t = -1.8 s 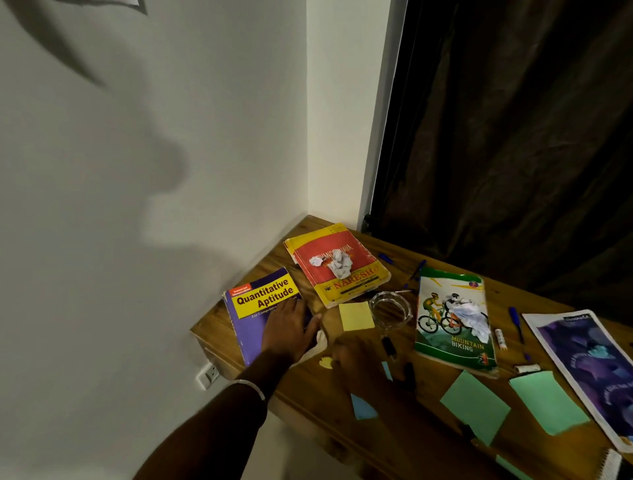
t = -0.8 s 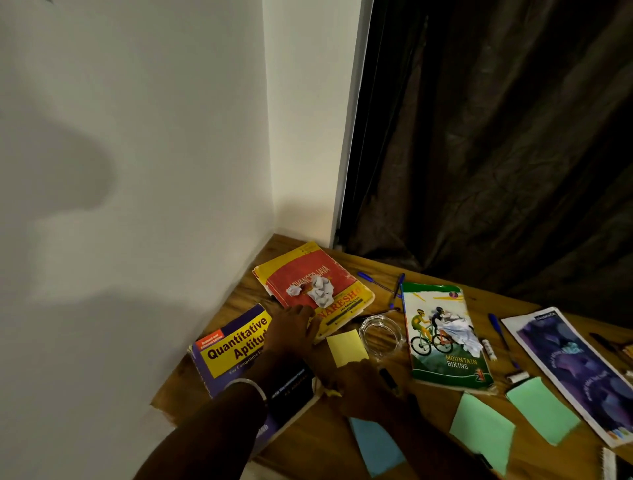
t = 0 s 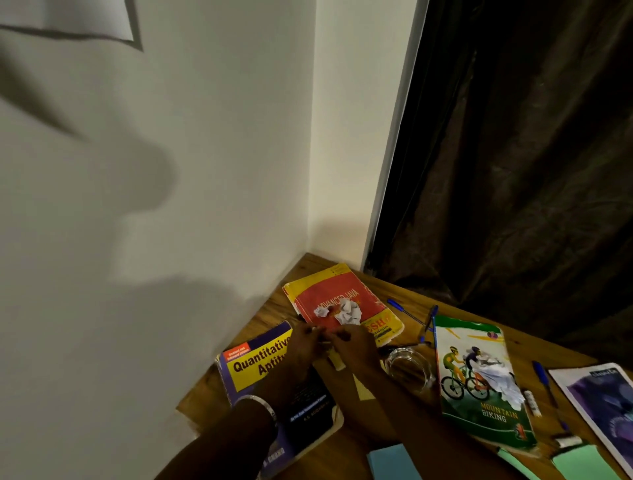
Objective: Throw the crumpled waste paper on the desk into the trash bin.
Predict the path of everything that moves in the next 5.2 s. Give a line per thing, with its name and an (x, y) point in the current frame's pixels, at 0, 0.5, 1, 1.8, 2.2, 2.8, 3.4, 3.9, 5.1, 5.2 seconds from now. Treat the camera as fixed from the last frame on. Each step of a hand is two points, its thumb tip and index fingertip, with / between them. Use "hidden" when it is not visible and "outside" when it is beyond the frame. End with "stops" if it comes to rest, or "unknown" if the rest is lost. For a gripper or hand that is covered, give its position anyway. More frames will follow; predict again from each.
crumpled white paper wad: (348, 312) (340, 317) (324, 313) (295, 326) (324, 319) (393, 336) (450, 349) (502, 393) outside outside
yellow paper scrap: (332, 346) (312, 339) (318, 327) hidden hidden hidden hidden hidden hidden hidden
crumpled white paper sheet: (498, 379) (498, 379) (498, 379) (498, 379) (498, 379) (498, 379) (501, 372) (503, 367) hidden hidden
left hand: (322, 329)/(329, 333) (312, 316)/(323, 332) (317, 292)/(339, 311) (301, 306)/(303, 316) (333, 303)/(336, 311) (401, 312)/(405, 315) (463, 332)/(453, 336) (511, 373)/(529, 393) outside outside
right hand: (331, 336)/(329, 336) (337, 321)/(335, 304) (317, 322)/(321, 300) (318, 321)/(317, 316) (335, 320)/(331, 324) (423, 334)/(423, 332) (493, 376)/(481, 356) (508, 376)/(503, 367) outside outside

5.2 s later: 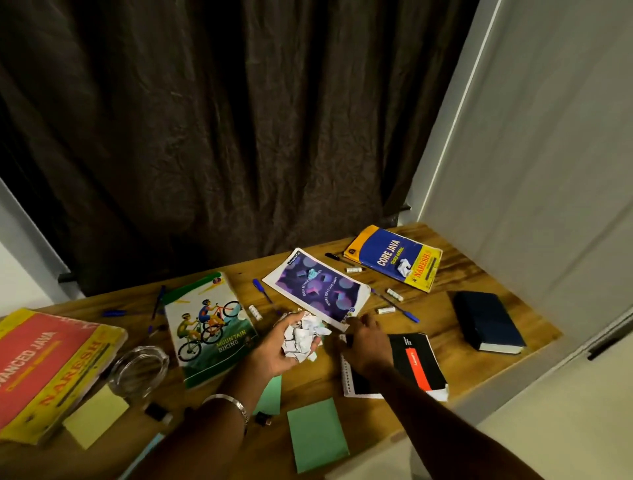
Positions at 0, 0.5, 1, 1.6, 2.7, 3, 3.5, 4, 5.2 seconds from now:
crumpled white paper wad: (303, 337) (344, 325) (367, 310) (372, 281) (454, 292) (514, 326) (597, 392) (566, 438) outside
left hand: (307, 316)/(315, 320) (351, 313)/(334, 304) (370, 293)/(370, 297) (374, 264)/(379, 272) (456, 275)/(463, 281) (524, 306)/(530, 314) (606, 374)/(618, 388) (574, 422)/(589, 436) outside
right hand: (336, 336)/(347, 318) (369, 342)/(366, 339) (400, 297)/(396, 287) (396, 268)/(411, 251) (463, 285)/(459, 280) (522, 306)/(512, 313) (608, 369)/(604, 380) (579, 420)/(575, 429) outside

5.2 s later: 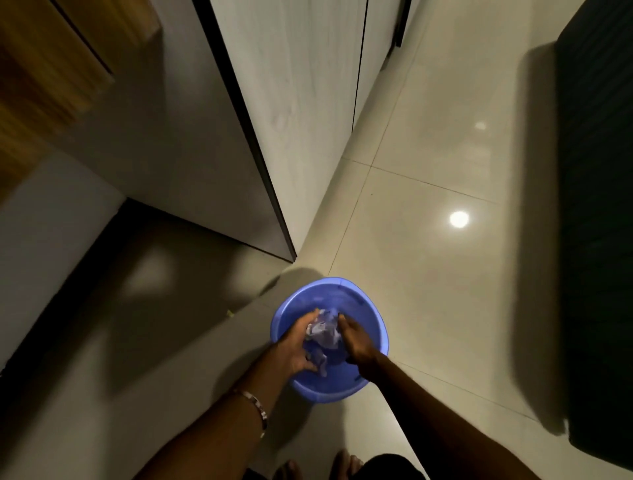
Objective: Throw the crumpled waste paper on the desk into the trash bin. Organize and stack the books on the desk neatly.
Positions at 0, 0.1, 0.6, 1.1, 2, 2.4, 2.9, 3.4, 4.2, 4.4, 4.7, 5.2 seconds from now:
crumpled white paper wad: (324, 332) (326, 330) (323, 355) (323, 355) (323, 355) hidden hidden hidden hidden hidden hidden hidden
left hand: (321, 312)/(328, 325) (320, 310)/(326, 323) (310, 295)/(307, 303) unknown

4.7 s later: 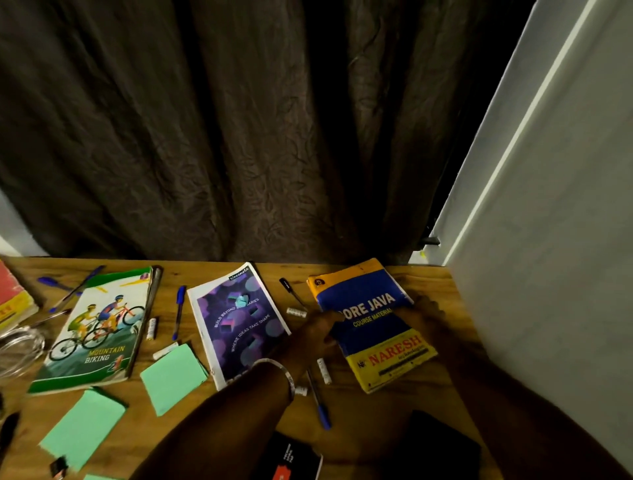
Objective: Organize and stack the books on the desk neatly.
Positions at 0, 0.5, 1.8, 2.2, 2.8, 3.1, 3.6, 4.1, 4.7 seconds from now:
blue and yellow Core Java book: (372, 322) (370, 311) (401, 326) (390, 332) stops
purple and white booklet: (238, 322) (238, 322) (238, 322) (238, 322) (238, 322) (238, 322) (243, 325) (244, 323) (256, 314)
left hand: (353, 316)/(343, 318) (341, 307)/(344, 306) (368, 326)/(362, 306) (352, 337)/(359, 331) (290, 316)/(283, 315) (227, 309)/(216, 322) (225, 332)/(216, 327) (216, 345)/(214, 326) (225, 337)/(220, 314)
right hand: (387, 307)/(403, 299) (393, 306)/(400, 316) (448, 318)/(446, 322) (431, 333)/(430, 329) (355, 305)/(355, 299) (288, 317)/(293, 315) (264, 326)/(276, 322) (262, 329)/(277, 319) (283, 322)/(286, 308)

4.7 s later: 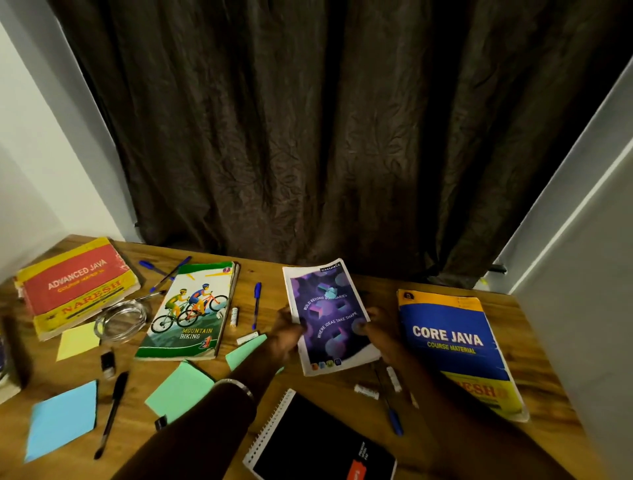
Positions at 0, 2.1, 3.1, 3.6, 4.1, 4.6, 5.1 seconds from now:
purple and white booklet: (329, 317) (440, 346) (455, 340) stops
green Mountain Biking notebook: (190, 311) (190, 311) (190, 311) (190, 311) (192, 309) (194, 308) (182, 297)
right hand: (357, 326)/(359, 315) (470, 354)/(475, 339) (310, 391)/(326, 377) (227, 353)/(237, 331) (211, 336)/(219, 329) (216, 332)/(226, 329) (208, 317)/(210, 312)

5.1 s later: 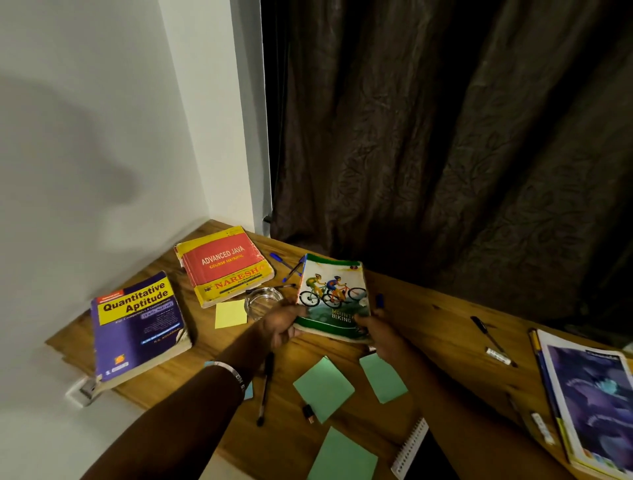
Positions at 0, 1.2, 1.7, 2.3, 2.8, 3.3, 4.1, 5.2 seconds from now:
green Mountain Biking notebook: (333, 296) (530, 354) (622, 399) (619, 409) (620, 413) stops
black spiral notebook with red label: (421, 458) (421, 458) (421, 458) (421, 458) (421, 458) (421, 458) (448, 468) (435, 461)
left hand: (309, 315)/(313, 309) (499, 376)/(492, 358) (590, 422)/(576, 403) (595, 427)/(569, 395) (586, 428)/(566, 398) (535, 411)/(522, 398) outside (439, 463)/(428, 454)
right hand: (354, 320)/(353, 315) (584, 390)/(580, 384) outside outside outside outside outside outside

